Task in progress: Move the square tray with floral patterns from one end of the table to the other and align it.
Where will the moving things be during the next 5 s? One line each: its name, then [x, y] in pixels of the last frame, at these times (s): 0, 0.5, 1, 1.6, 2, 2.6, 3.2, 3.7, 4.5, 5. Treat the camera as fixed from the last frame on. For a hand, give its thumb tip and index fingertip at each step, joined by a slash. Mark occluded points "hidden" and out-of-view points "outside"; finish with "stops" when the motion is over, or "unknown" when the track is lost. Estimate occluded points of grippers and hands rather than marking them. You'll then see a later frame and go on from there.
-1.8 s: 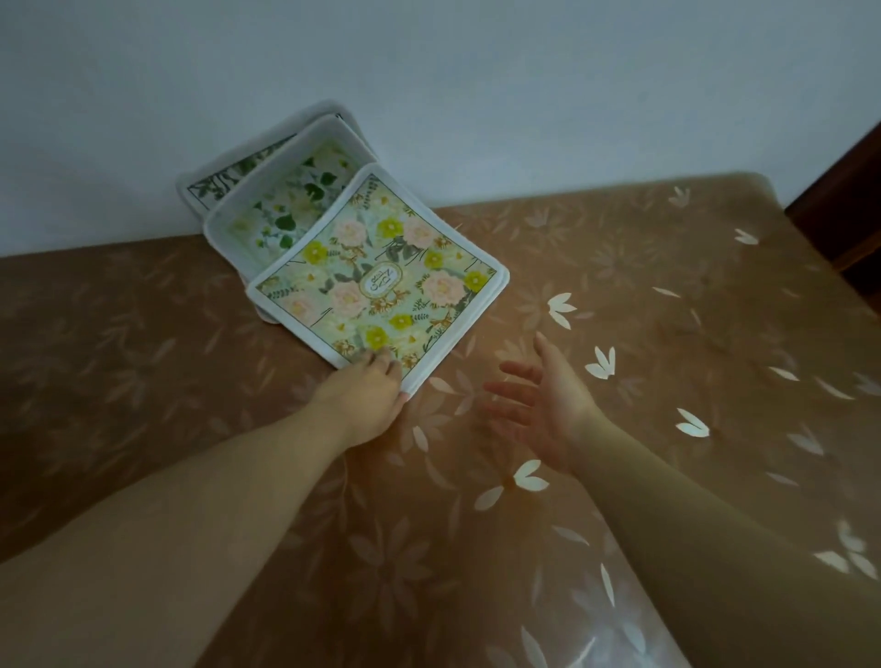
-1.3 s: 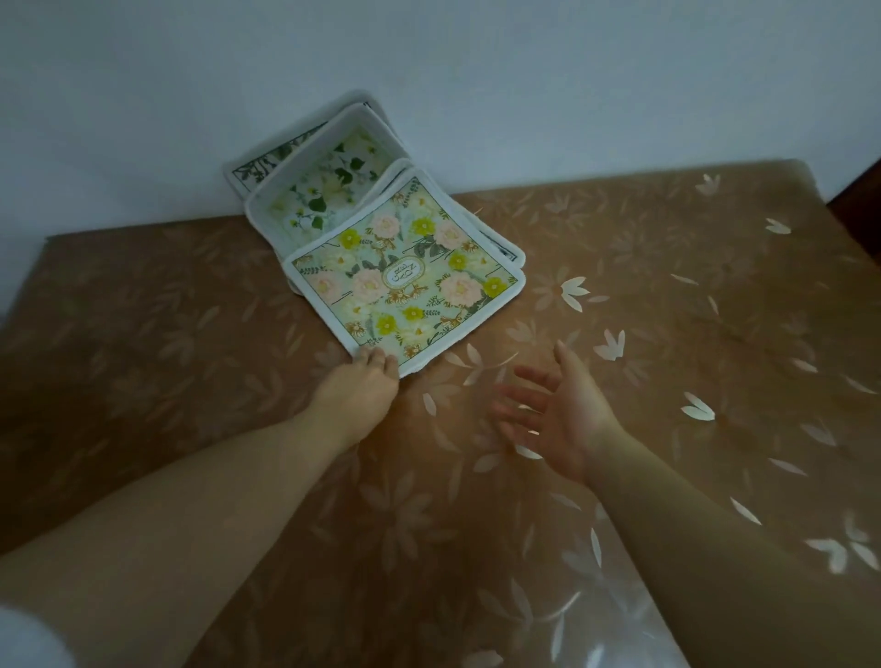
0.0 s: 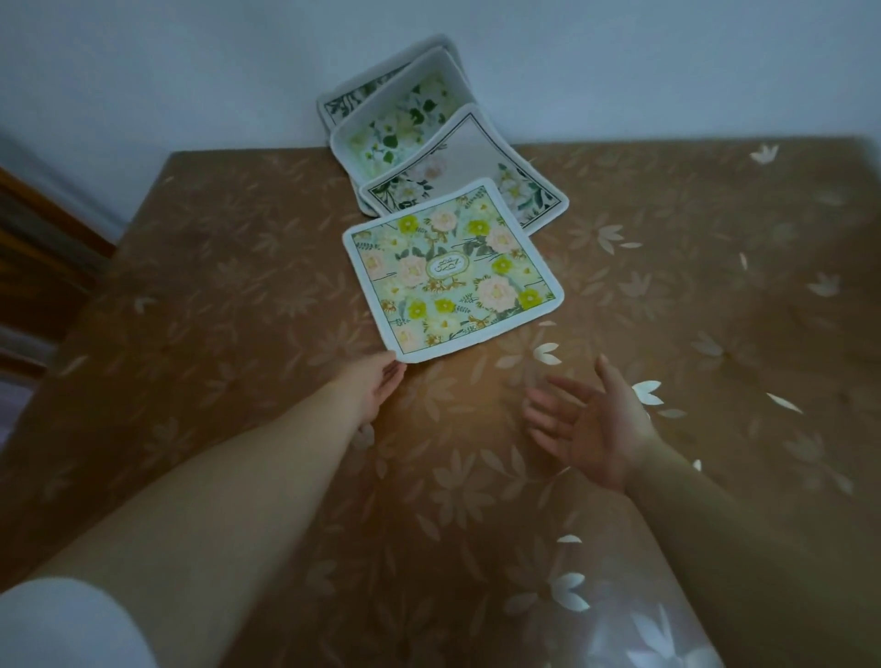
square mat with pink and yellow flowers: [449, 266] [403, 347] [305, 427] [252, 464] [252, 464] [253, 474] [273, 465] [277, 464] [282, 471] [263, 500]
left hand: [400, 352]/[402, 355] [322, 443]/[321, 440] [182, 518]/[184, 512] [102, 496]/[135, 513] [95, 483]/[140, 508] [46, 447]/[110, 464] [77, 537]/[146, 547] [77, 554]/[162, 548] [109, 444]/[159, 479] [100, 471]/[146, 512]
right hand: [593, 358]/[543, 380] [563, 407]/[518, 425] [464, 468]/[430, 479] [378, 507]/[362, 527] [377, 502]/[350, 528] [364, 515]/[341, 564] [317, 334]/[317, 375] [333, 341]/[338, 382] [394, 463]/[376, 491] [384, 505]/[346, 544]

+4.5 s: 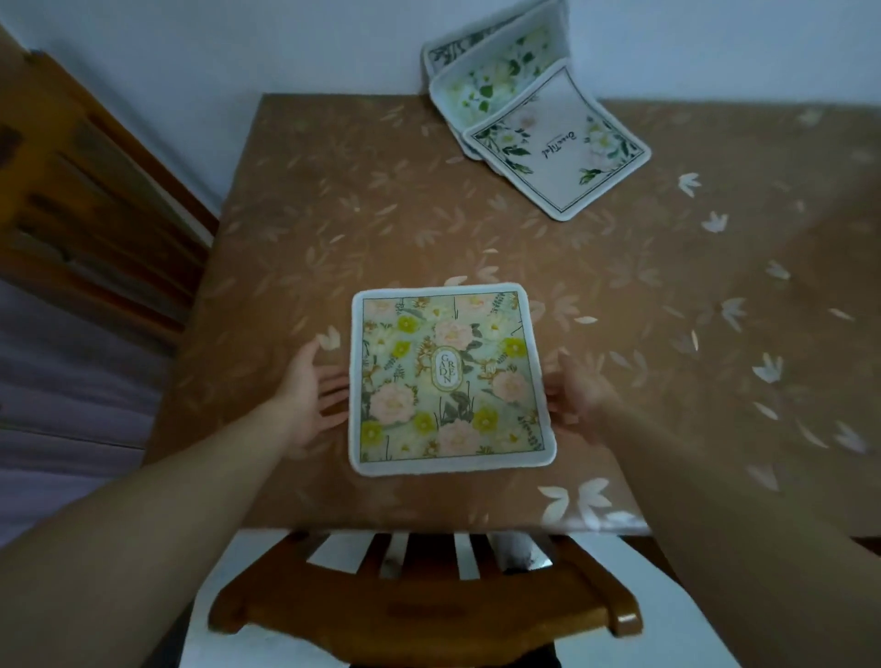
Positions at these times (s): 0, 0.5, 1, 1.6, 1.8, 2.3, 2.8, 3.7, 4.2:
square mat with pink and yellow flowers: [446, 369] [440, 389] [436, 387] [445, 380] stops
white square mat with cursive Beautiful lettering: [555, 142] [555, 142] [555, 142] [555, 142] [555, 142] [555, 142] [566, 137] [650, 291] [698, 327]
left hand: [323, 337]/[355, 371] [322, 357]/[350, 396] [319, 360]/[347, 398] [398, 231]/[436, 265] [433, 186]/[472, 220] [450, 148]/[483, 184] [451, 160]/[485, 195] [524, 271]/[566, 304] [603, 290]/[634, 320]
right hand: [559, 353]/[531, 382] [561, 381]/[527, 415] [554, 375]/[522, 406] [617, 257]/[577, 280] [616, 228]/[579, 247] [589, 205]/[558, 223] [566, 202]/[555, 210] [713, 349]/[698, 361] [760, 398]/[755, 416]

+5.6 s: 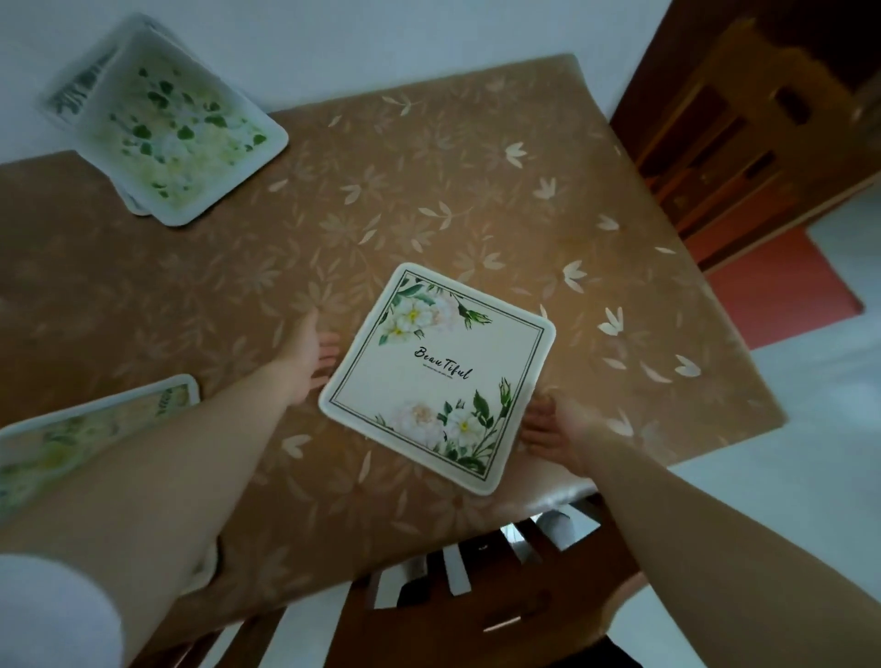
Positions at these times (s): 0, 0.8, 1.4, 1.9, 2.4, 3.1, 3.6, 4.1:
white square mat with cursive Beautiful lettering: [440, 369] [445, 386] [460, 392] [468, 398] [386, 371] stops
left hand: [315, 309]/[346, 342] [331, 392]/[363, 427] [358, 408]/[381, 425] [366, 431]/[405, 446] outside unknown
right hand: [542, 395]/[520, 413] [545, 366]/[534, 382] [563, 348]/[560, 384] [572, 362]/[553, 380] [391, 467]/[310, 477] unknown

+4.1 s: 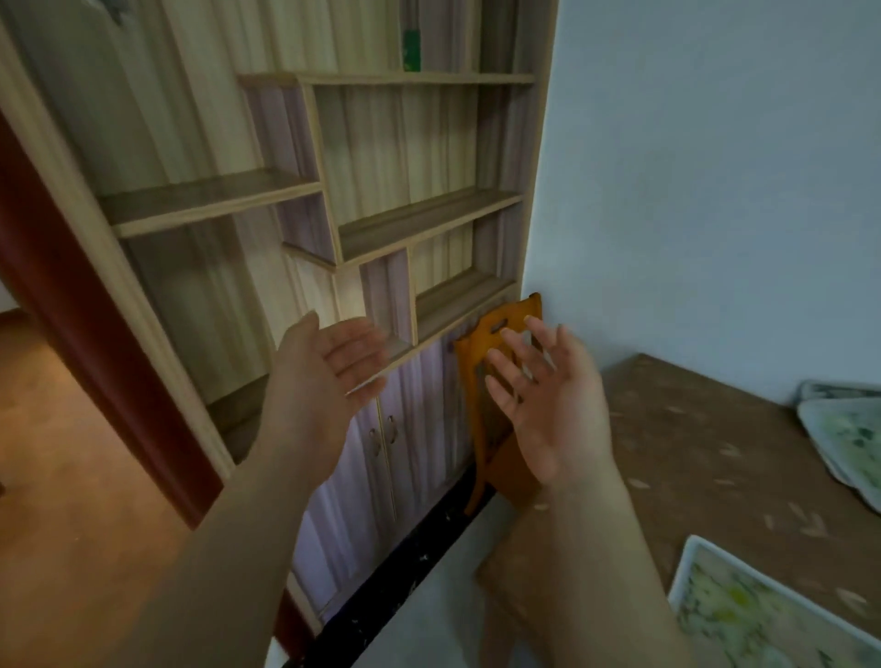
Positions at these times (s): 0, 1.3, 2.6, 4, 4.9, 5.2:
square mat with green leaves and pale lilies: [851, 443] [851, 443] [851, 443] [743, 448] [711, 456] [713, 444]
left hand: [311, 318]/[368, 325] [805, 319]/[832, 353] [805, 390]/[803, 411] [675, 389]/[673, 390] [662, 392]/[666, 395] [692, 381]/[681, 394]
right hand: [558, 331]/[526, 323] outside [873, 417]/[853, 412] [742, 463]/[725, 458] [744, 481]/[726, 480] [739, 480]/[722, 472]

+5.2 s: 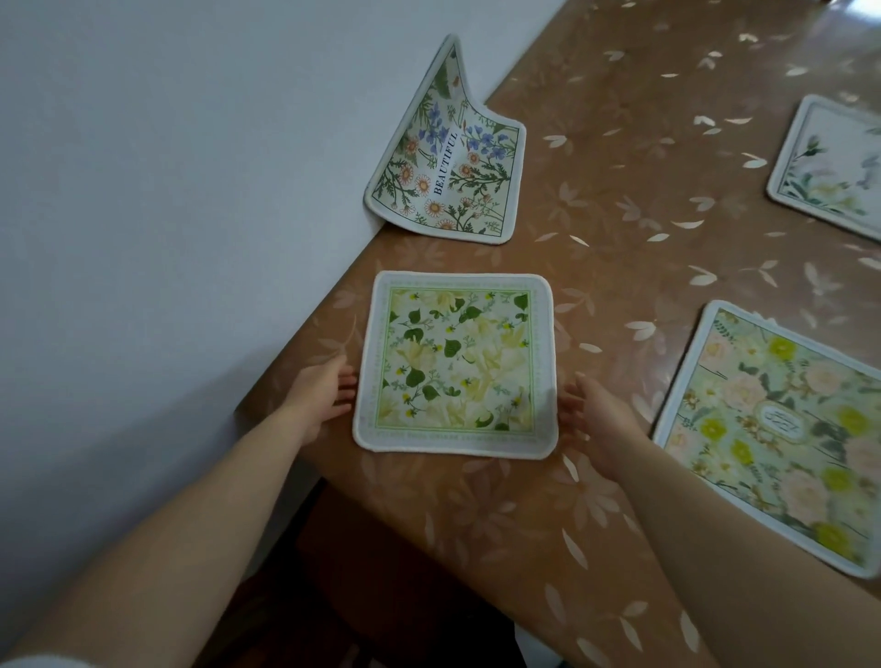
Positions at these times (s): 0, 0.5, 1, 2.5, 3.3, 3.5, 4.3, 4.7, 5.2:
square mat with green leaves and pale lilies: [458, 361] [475, 378] [477, 386] [471, 406] [465, 422] [473, 415] stops
left hand: [344, 356]/[355, 373] [384, 324]/[391, 350] [386, 322]/[391, 359] [390, 334]/[380, 354] [380, 362]/[389, 393] [406, 369]/[422, 392] unknown
right hand: [581, 377]/[561, 391] [554, 436]/[544, 464] [579, 437]/[559, 454] [597, 450]/[578, 472] [583, 471]/[564, 485] [631, 483]/[601, 486] unknown

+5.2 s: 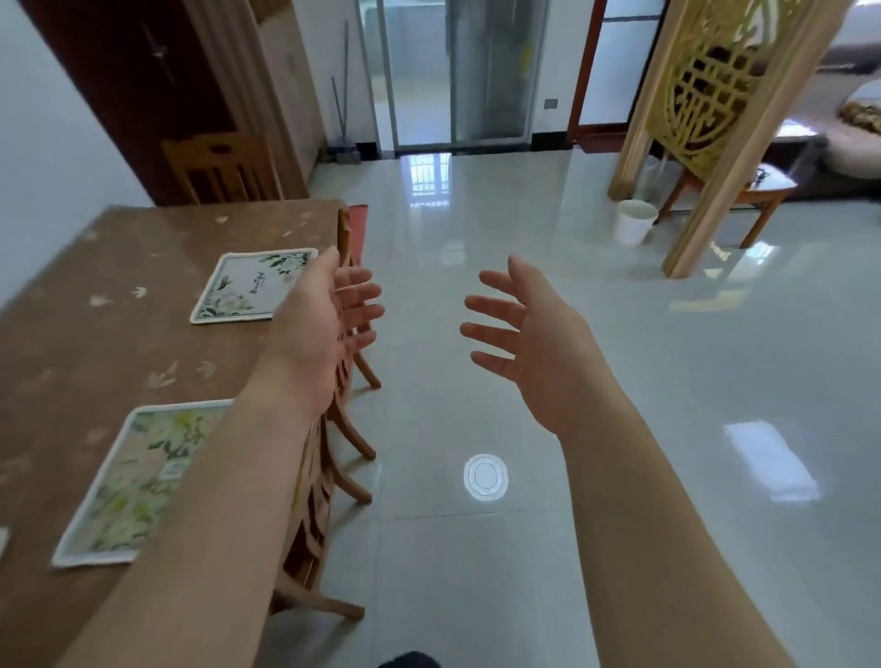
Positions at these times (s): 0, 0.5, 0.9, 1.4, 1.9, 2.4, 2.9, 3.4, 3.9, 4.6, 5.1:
square mat with blue and orange wildflowers: outside outside outside outside outside outside outside outside outside [119, 228] [171, 155]
left hand: [329, 250]/[373, 273] [312, 149]/[344, 164] [291, 76]/[318, 93] [280, 45]/[296, 60] [163, 92]/[179, 102] outside/[19, 139] outside outside outside [126, 212]/[134, 221] [185, 170]/[189, 173]
right hand: [511, 260]/[477, 276] [428, 128]/[414, 152] [383, 52]/[369, 74] [340, 25]/[330, 44] [218, 48]/[215, 67] [52, 145]/[61, 166] outside outside outside [141, 224]/[144, 237] [184, 161]/[191, 184]

